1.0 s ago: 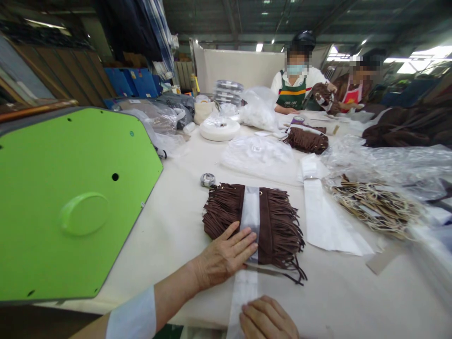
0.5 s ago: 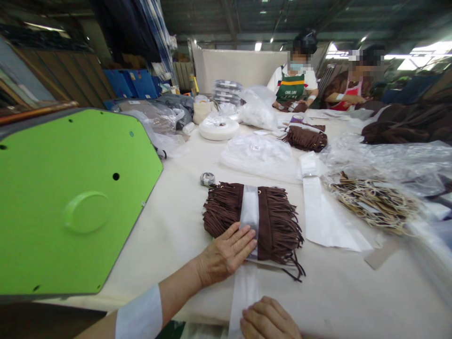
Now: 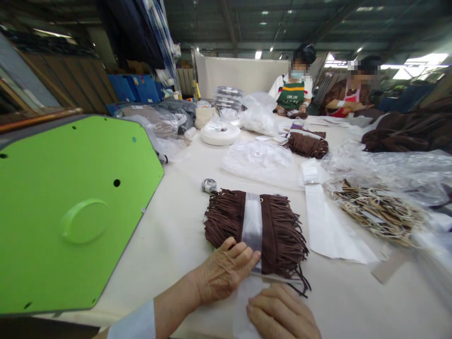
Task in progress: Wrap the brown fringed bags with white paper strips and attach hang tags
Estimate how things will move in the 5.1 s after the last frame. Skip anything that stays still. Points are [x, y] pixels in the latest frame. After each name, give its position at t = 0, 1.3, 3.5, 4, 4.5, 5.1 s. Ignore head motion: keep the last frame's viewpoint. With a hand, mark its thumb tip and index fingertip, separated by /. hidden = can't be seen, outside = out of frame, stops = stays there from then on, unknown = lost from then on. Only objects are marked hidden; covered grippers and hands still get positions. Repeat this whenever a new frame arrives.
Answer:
white paper strip: [251, 240] [253, 219] [253, 222] [252, 224] stops
left hand: [245, 268]/[260, 254] [255, 257]/[255, 248] [255, 256]/[259, 240] stops
right hand: [260, 318]/[246, 316] [251, 224]/[257, 235] unknown

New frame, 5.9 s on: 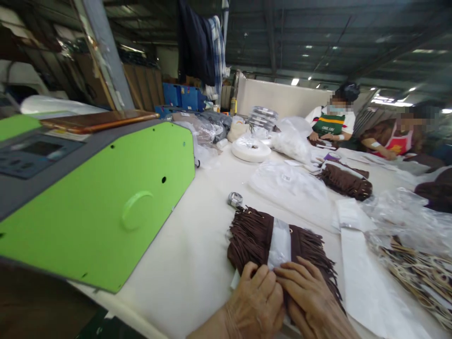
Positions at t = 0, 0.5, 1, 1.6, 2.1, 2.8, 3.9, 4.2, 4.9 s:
brown fringed bag: [280, 259] [278, 265] [273, 266] [290, 268] [295, 266] [301, 269] [315, 269] [311, 268] [302, 265]
left hand: [285, 306]/[279, 288] [219, 262]/[223, 245] [228, 255]/[237, 248] [211, 289]/[234, 247] [283, 311]/[309, 298] [294, 317]/[319, 298] [359, 293]/[340, 269] [365, 288]/[338, 262] outside
right hand: [285, 293]/[271, 276] [274, 312]/[269, 283] [276, 314]/[269, 287] [295, 327]/[291, 293] outside/[346, 328] [340, 326]/[338, 305] [337, 326]/[345, 303] [330, 320]/[329, 303] unknown

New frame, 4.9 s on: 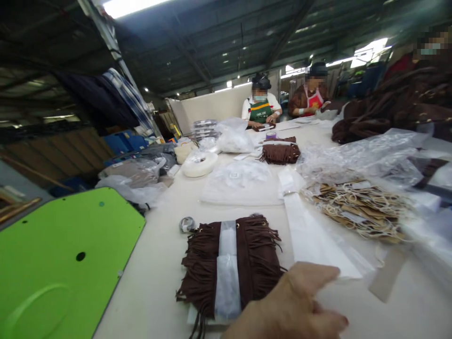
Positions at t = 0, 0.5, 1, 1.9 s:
left hand: [345, 323]/[344, 276] [193, 283]/[192, 287] [203, 266]/[206, 260] [201, 256]/[201, 255]

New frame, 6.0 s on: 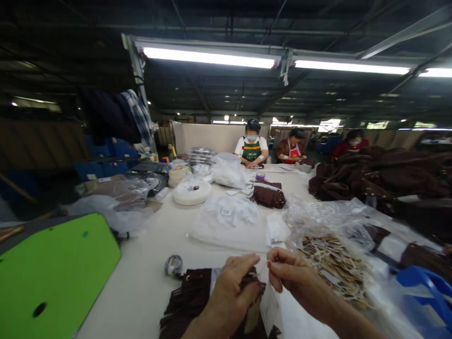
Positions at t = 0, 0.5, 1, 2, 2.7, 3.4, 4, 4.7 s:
brown fringed bag: [208, 306] [208, 306] [208, 306] [208, 306] [180, 281] [179, 287] [181, 287] [183, 288]
hang tag with string: [267, 306] [229, 287] [202, 326] [193, 259] [200, 264] [197, 265] stops
left hand: [256, 285]/[262, 264] [225, 274]/[227, 286] [197, 263]/[196, 272] [177, 253]/[180, 266] [180, 281]/[182, 283] [182, 282]/[182, 283] stops
right hand: [270, 265]/[270, 269] [232, 278]/[230, 276] [196, 307]/[194, 309] [182, 253]/[183, 261] [187, 263]/[189, 269] [183, 267]/[187, 274] [181, 270]/[184, 275] [179, 270]/[183, 278]

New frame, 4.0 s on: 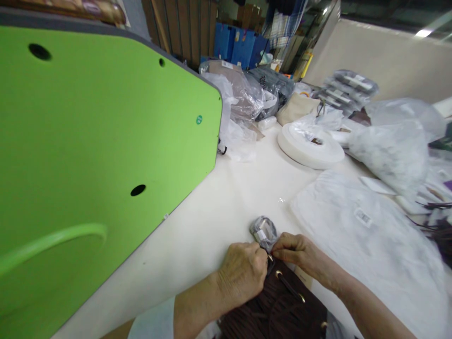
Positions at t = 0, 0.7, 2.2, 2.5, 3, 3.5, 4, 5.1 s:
brown fringed bag: [282, 309] [282, 310] [276, 318] stops
hang tag with string: [302, 274] [302, 277] [255, 252] [256, 246] [260, 254] [278, 258] [282, 259] [284, 261]
left hand: [263, 261]/[262, 265] [261, 263]/[260, 264] [252, 253]/[247, 251] [255, 250]/[252, 241] [258, 249]/[258, 253] [254, 243]/[250, 241] [255, 240]/[250, 238] [256, 243]/[253, 242]
right hand: [273, 253]/[272, 259] [273, 253]/[269, 262] [260, 254]/[254, 257] [260, 251]/[258, 259] [260, 250]/[261, 260] [285, 261]/[277, 250] [289, 266]/[283, 251] [293, 275]/[284, 256]

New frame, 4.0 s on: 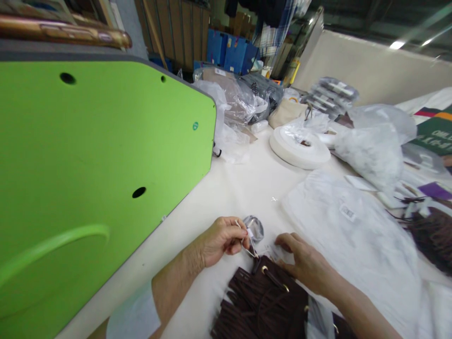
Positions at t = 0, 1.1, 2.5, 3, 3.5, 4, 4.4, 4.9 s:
right hand: [282, 261]/[276, 247] [287, 269]/[278, 252] [277, 248]/[277, 251] [290, 247]/[293, 253] [291, 243]/[290, 241] [287, 272]/[279, 250] [284, 259]/[268, 247] [278, 247]/[276, 254]

